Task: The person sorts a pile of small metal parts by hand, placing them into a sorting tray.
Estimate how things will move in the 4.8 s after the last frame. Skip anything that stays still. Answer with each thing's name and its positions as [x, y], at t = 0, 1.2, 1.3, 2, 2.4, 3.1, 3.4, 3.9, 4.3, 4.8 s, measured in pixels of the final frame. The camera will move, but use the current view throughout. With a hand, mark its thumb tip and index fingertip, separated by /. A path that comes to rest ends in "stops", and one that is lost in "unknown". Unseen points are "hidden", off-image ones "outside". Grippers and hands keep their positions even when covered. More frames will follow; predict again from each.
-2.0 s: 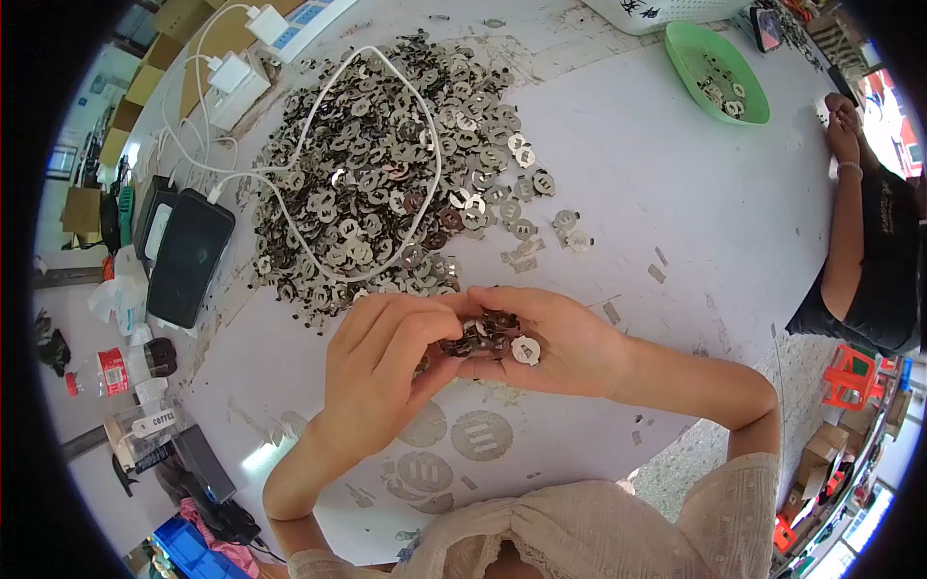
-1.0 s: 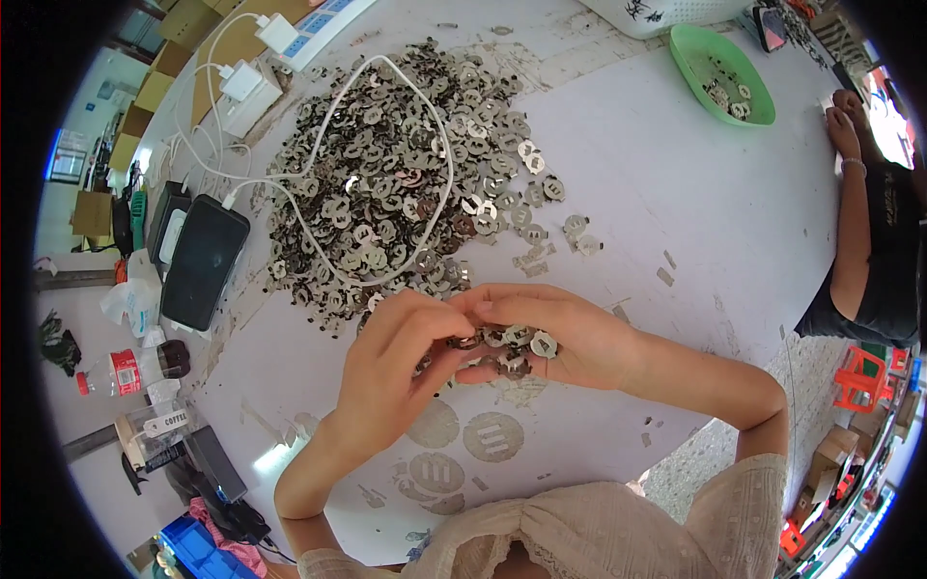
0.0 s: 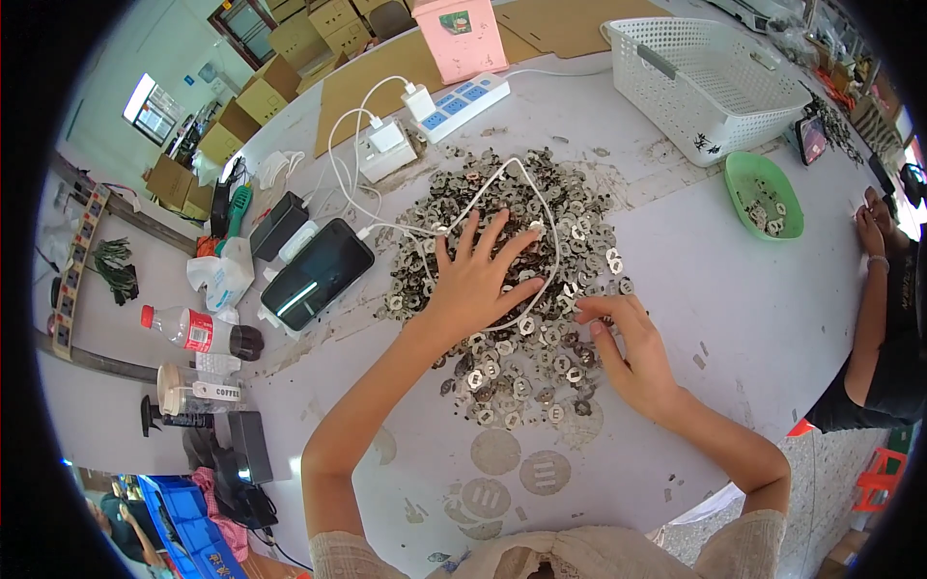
pile of small metal parts: [510, 275] [493, 289] [493, 289] [493, 289] [493, 289] [524, 266] [529, 271] [543, 272] [540, 282] [543, 289]
white charging cable: [514, 159] [529, 166] [536, 159] [549, 86] [377, 85] [244, 145] [224, 170] [214, 175] [191, 204] [196, 198]
left hand: [535, 283]/[525, 231] [504, 400]/[495, 379] [505, 401]/[497, 380] [527, 271]/[514, 260] [372, 99]/[356, 80] [236, 161]/[257, 169] [220, 176]/[244, 179] [206, 186]/[237, 185] [187, 210]/[218, 207] [187, 205]/[217, 201]
right hand: [597, 326]/[589, 304] [504, 155]/[507, 149] [504, 144]/[509, 137] [470, 9]/[505, 28] [403, 77]/[419, 63] [473, 150]/[468, 143] [462, 175]/[454, 181] [564, 123]/[549, 120] [555, 202]/[536, 198] [494, 155]/[482, 150]

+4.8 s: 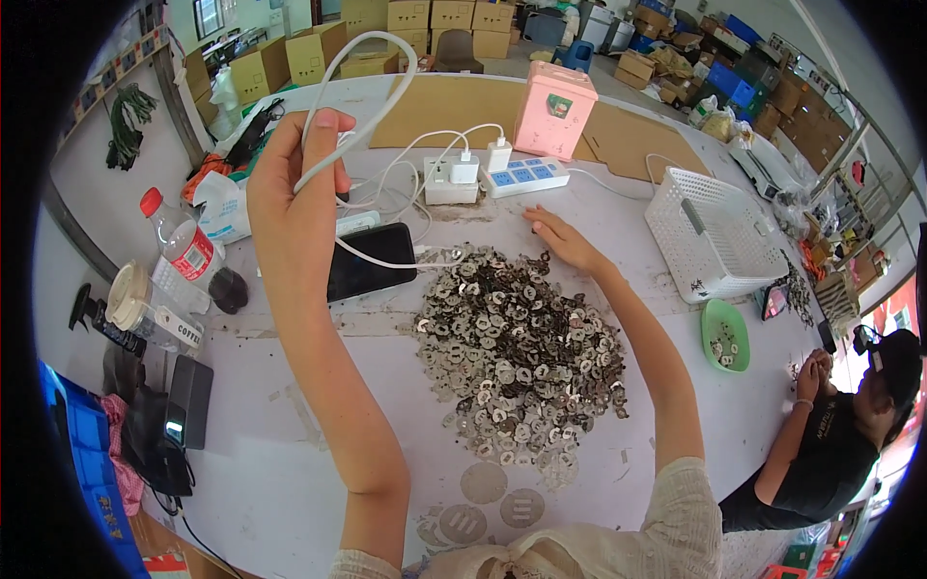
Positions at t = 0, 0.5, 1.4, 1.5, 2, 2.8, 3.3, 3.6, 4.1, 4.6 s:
pile of small metal parts: [519, 352] [515, 371] [515, 381] [516, 381] [516, 387] [524, 395] [527, 403] [523, 405] stops
white charging cable: [356, 113] [322, 121] [272, 137] [274, 139] [276, 143] [303, 142] [324, 140] [316, 133] [283, 125] [305, 106]
left hand: [328, 109]/[348, 130] [307, 118]/[330, 120] [283, 103]/[309, 114] [280, 106]/[308, 115] [286, 107]/[310, 116] [309, 100]/[332, 123] [331, 90]/[354, 119] [321, 97]/[343, 121] [316, 107]/[328, 110] [319, 105]/[338, 104]
right hand: [537, 225]/[524, 214] [542, 310]/[516, 304] [490, 316]/[469, 310] [476, 297]/[455, 289] [454, 324]/[432, 322] [476, 365]/[453, 347] [489, 355]/[464, 344] [523, 306]/[495, 295] [609, 322]/[592, 300] [605, 333]/[590, 303]

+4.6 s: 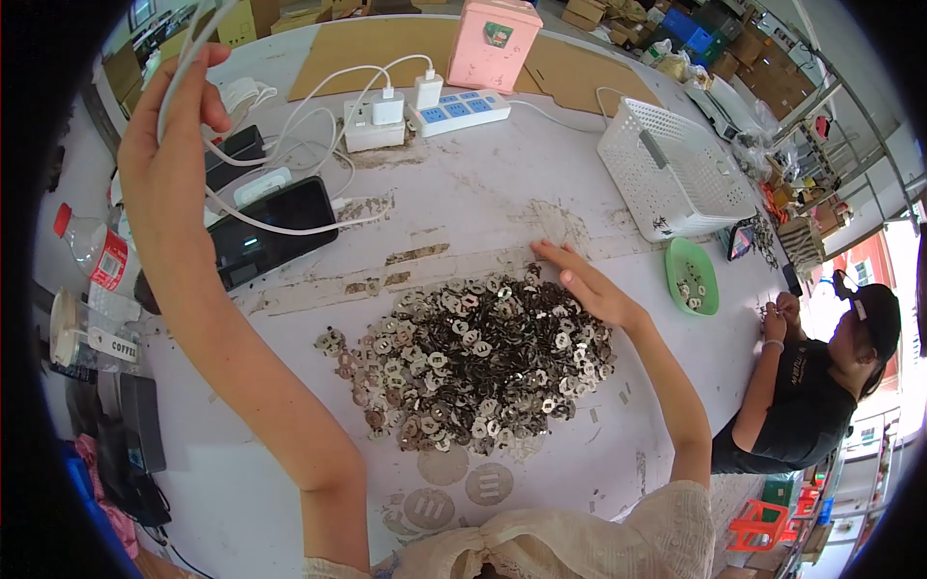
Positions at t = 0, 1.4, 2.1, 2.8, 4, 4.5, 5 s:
pile of small metal parts: [475, 359] [488, 372] [475, 366] [481, 363] [494, 363] [470, 334] [476, 342]
white charging cable: [185, 65] [297, 69] [334, 26] [348, 47] [492, 242] stops
left hand: [199, 60]/[225, 53] [236, 76]/[257, 97] [277, 15]/[293, 34] [324, 5]/[314, 41] [562, 334]/[574, 309] [388, 316]/[362, 273] [412, 317]/[409, 284]
right hand: [561, 280]/[542, 247] [351, 361]/[340, 341] [409, 335]/[398, 328] [522, 270]/[493, 265] [609, 322]/[608, 309] [546, 282]/[552, 257] [537, 309]/[536, 267]

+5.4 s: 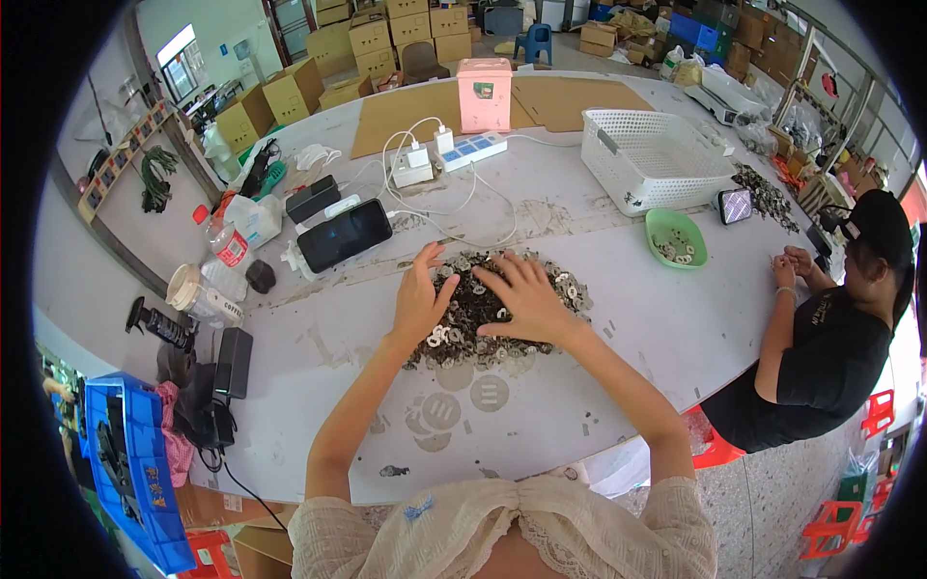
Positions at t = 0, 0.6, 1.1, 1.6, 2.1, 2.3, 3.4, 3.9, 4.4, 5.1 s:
cola bottle with red label: [233, 249] [233, 249] [233, 249] [233, 249] [233, 249] [233, 249] [452, 412] [493, 511] [452, 492] [544, 501]
red bottle cap: [200, 214] [200, 214] [200, 214] [200, 214] [200, 214] [200, 214] [523, 413] [571, 542] [558, 535] [665, 510]
left hand: [455, 278]/[432, 243] [447, 289]/[445, 272] [522, 416]/[537, 404] [529, 415]/[533, 406] [461, 347]/[466, 336] [294, 256]/[276, 246] [420, 411]/[417, 384] [465, 520]/[478, 472] [453, 541]/[472, 540] [529, 532]/[553, 498]
right hand: [481, 322]/[484, 267] [488, 310]/[490, 289] [509, 287]/[500, 275] [548, 247]/[542, 269] [520, 264]/[509, 277] [518, 272]/[507, 278] [539, 414]/[557, 388] [538, 555]/[571, 528] outside [676, 541]/[686, 492]

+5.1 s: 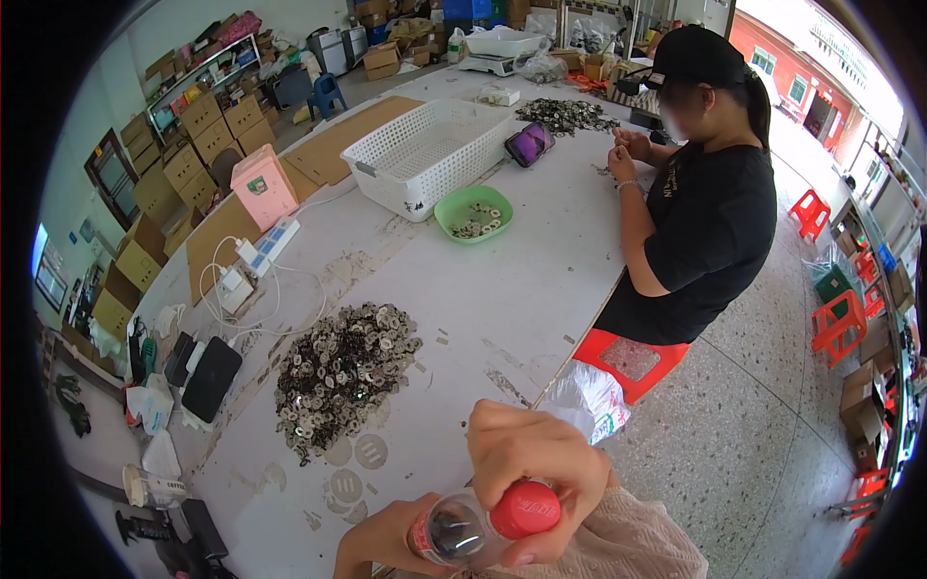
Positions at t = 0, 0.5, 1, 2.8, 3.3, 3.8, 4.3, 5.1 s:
cola bottle with red label: [456, 530] [447, 546] [389, 546] [230, 488] [234, 501] [312, 540] [330, 469] [363, 518]
red bottle cap: [526, 510] outside [212, 504] [434, 286] [432, 288] [430, 292] [412, 300] [397, 306]
left hand: [462, 561]/[467, 522] outside/[431, 529] outside/[403, 528] unknown
right hand: [504, 556]/[485, 504] [499, 531]/[485, 565] [483, 313]/[469, 286] [441, 263]/[446, 260] [441, 266]/[445, 264] [444, 272]/[449, 268] [444, 271]/[449, 266] [447, 265]/[459, 279]

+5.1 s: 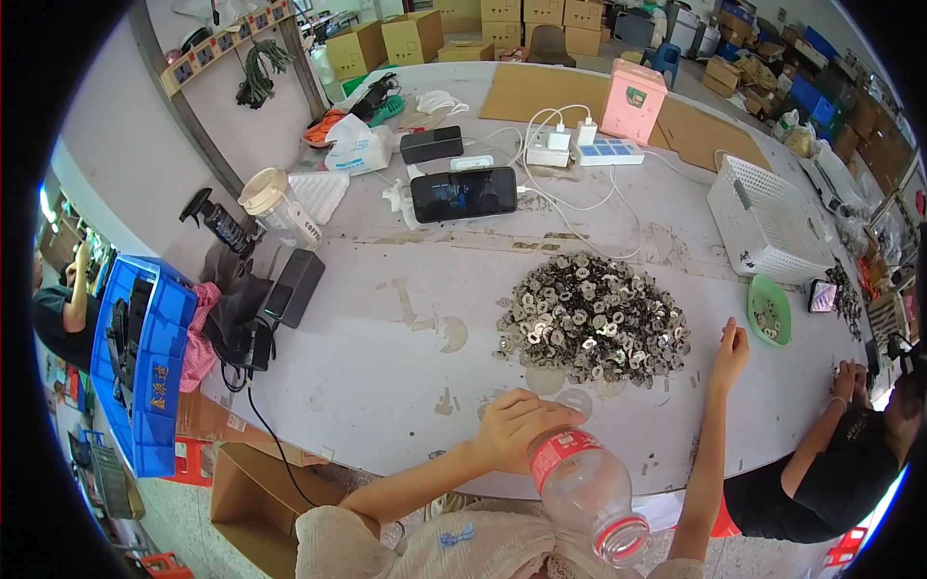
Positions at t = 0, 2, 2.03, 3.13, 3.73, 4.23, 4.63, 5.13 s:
cola bottle with red label: [579, 481] [540, 482] [541, 483] [527, 459] [491, 483] [487, 499] [486, 487] [493, 481]
left hand: [574, 455]/[570, 416] [546, 414]/[530, 410] [546, 412]/[528, 409] [522, 342]/[488, 341] [434, 166]/[280, 228] [452, 169]/[217, 150] [387, 116]/[196, 154] [461, 329]/[401, 346]
right hand: [730, 317]/[722, 333] [733, 319]/[732, 323] [733, 319]/[732, 322] [728, 312]/[727, 314] unknown

